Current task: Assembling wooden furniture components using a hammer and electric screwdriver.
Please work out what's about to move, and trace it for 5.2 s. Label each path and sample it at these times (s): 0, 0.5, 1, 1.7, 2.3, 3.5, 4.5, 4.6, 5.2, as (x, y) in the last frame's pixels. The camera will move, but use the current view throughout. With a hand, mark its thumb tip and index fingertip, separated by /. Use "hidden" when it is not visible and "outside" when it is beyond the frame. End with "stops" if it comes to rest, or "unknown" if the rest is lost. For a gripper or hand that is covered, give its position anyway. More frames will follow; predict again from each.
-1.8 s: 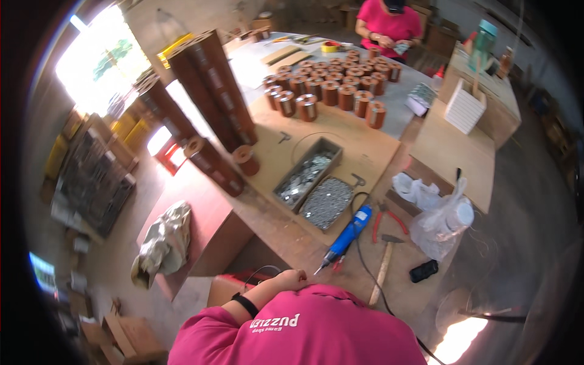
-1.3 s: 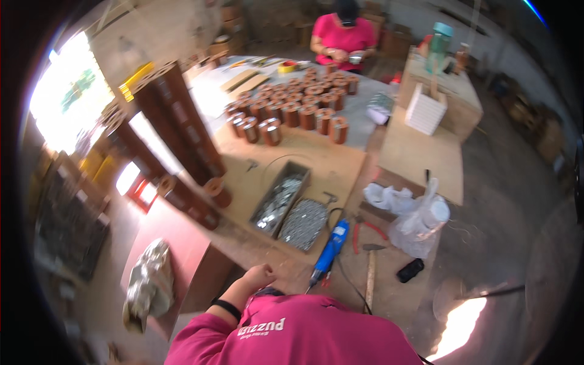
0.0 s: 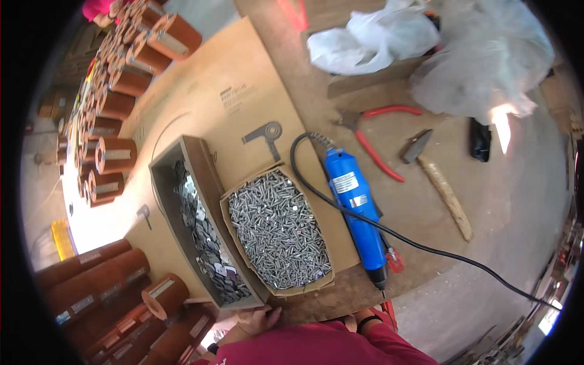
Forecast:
blue electric screwdriver: (359, 214) (359, 214) (359, 214) (359, 214) (359, 214) (359, 214) (359, 214) (359, 214) (364, 203)
left hand: (281, 311)/(271, 310) (278, 324)/(282, 313) (285, 321)/(291, 310) (291, 319)/(291, 304) (289, 300)/(286, 285) (276, 285)/(273, 291) (273, 281)/(271, 285) (273, 282)/(272, 287) (280, 293)/(276, 296)
right hand: (347, 303)/(350, 297) (360, 304)/(362, 298) (365, 288)/(367, 282) (355, 262)/(357, 257) (340, 253)/(342, 248) (402, 232)/(402, 225) (384, 304)/(383, 293) (380, 298)/(380, 289) (360, 206)/(365, 163)

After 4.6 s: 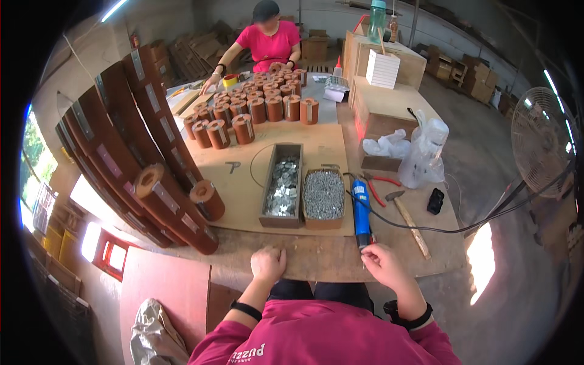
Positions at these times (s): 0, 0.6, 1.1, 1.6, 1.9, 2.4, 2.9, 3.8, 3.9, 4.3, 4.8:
wooden-handled hammer: (409, 222) (409, 222) (409, 222) (409, 222) (406, 218) (418, 242) (410, 292) (337, 251) (336, 251) (335, 247) (340, 247)
brown wooden cylinder with metal strips: (207, 200) (207, 200) (205, 197) (211, 197) (241, 197) (312, 250) (313, 250) (321, 252) stops
left hand: (283, 252)/(277, 258) (288, 255)/(280, 260) (225, 190)/(211, 184) (217, 197)/(204, 183) (245, 216)/(232, 190) (319, 272)/(316, 256) (311, 275)/(295, 230) (332, 272)/(309, 241) stops
right hand: (363, 261)/(364, 255) (359, 227)/(368, 201) (360, 232)/(376, 205) (380, 243)/(385, 233) (408, 239)/(416, 229) (418, 256)/(422, 254) (410, 313)/(417, 304) (357, 280)/(353, 254) stops

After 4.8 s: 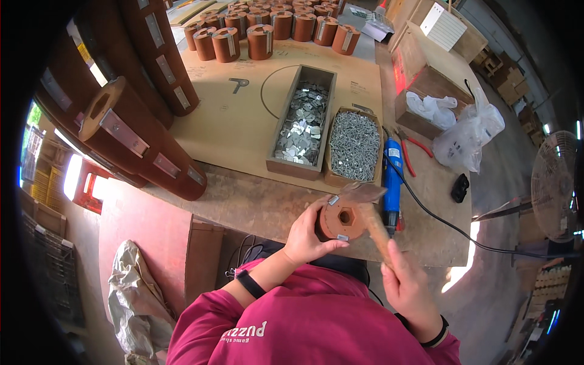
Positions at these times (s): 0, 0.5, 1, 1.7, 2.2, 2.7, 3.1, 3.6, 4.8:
wooden-handled hammer: (377, 230) (365, 236) (379, 239) (379, 241) (377, 236) (395, 236) (427, 273) (431, 198) (427, 197)
brown wooden cylinder with metal strips: (343, 220) (344, 220) (316, 210) (322, 211) (343, 218) (342, 217) (338, 214) (336, 212) (329, 211)
left hand: (346, 247)/(326, 201) (347, 248)/(326, 200) (323, 239)/(300, 195) (326, 241)/(309, 195) (346, 246)/(330, 197) (345, 244)/(329, 196) (342, 240)/(325, 189) (334, 230)/(318, 187) (330, 226)/(317, 189)
right hand: (379, 269)/(385, 240) (378, 272)/(380, 242) (360, 269)/(365, 234) (357, 271)/(360, 238) (382, 273)/(387, 243) (389, 272)/(402, 240) (417, 280)/(425, 260) (425, 216)/(434, 205) (424, 212)/(433, 206)

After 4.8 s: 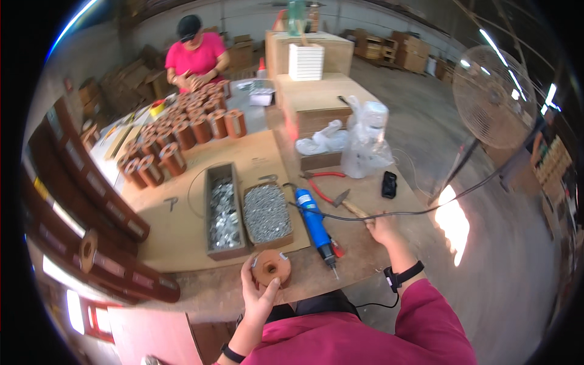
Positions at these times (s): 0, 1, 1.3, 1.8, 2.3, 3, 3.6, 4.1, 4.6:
wooden-handled hammer: (360, 213) (233, 299) (229, 271) (236, 266) (219, 265) (250, 259) (248, 254) (337, 222) (379, 292)
left hand: (277, 280)/(254, 257) (296, 281)/(263, 254) (298, 282)/(266, 254) (299, 281)/(265, 253) (298, 282)/(266, 255) (299, 281)/(266, 254) (297, 281)/(264, 255) (293, 285)/(258, 257) (264, 269)/(257, 253)
right hand: (368, 224)/(375, 215) (317, 258)/(308, 266) (285, 247)/(290, 261) (268, 263)/(279, 273) (265, 250)/(276, 263) (266, 260)/(279, 269) (273, 248)/(287, 260) (333, 234)/(341, 253) (390, 315)/(395, 314)

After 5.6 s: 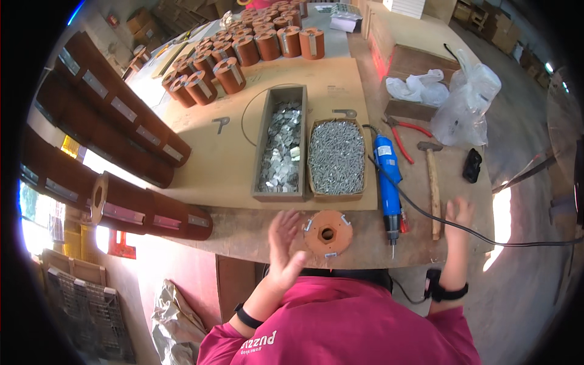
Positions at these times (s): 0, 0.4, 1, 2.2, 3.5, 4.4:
blue electric screwdriver: (389, 182) (389, 182) (391, 182) (403, 196) hidden (389, 218)
small metal plate: hidden hidden hidden (303, 227) (331, 245) (331, 249)
left hand: (308, 254)/(281, 211) (256, 151)/(255, 137) (287, 171)/(282, 165) (295, 230)/(300, 224) (331, 252)/(326, 234) (330, 256)/(330, 245)
right hand: (451, 202)/(458, 198) (380, 224)/(383, 210) (385, 192)/(395, 168) (386, 202)/(395, 184) unknown

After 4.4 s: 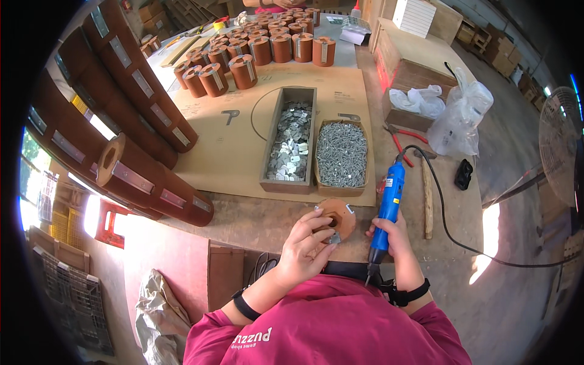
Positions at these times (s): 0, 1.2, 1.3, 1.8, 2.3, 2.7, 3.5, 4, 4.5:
blue electric screwdriver: (387, 215) (384, 212) (385, 213) (430, 187) (489, 219) (481, 231) (416, 177) (409, 184) (376, 170)
small silver screw: hidden hidden hidden hidden (351, 216) (347, 228) hidden hidden hidden
left hand: (332, 245)/(334, 233) (339, 170)/(340, 152) (341, 169)/(341, 159) (344, 164)/(342, 161) (341, 217)/(347, 207) (338, 231)/(341, 227) (321, 241)/(337, 230) (327, 240)/(338, 228) (341, 246)/(338, 227)
right hand: (375, 220)/(382, 206) (375, 219)/(381, 206) (374, 219)/(380, 205) (412, 200)/(421, 168) (498, 221)/(514, 158) (472, 233)/(495, 167) (343, 211)/(376, 154) (338, 216)/(369, 163) (324, 206)/(344, 162)

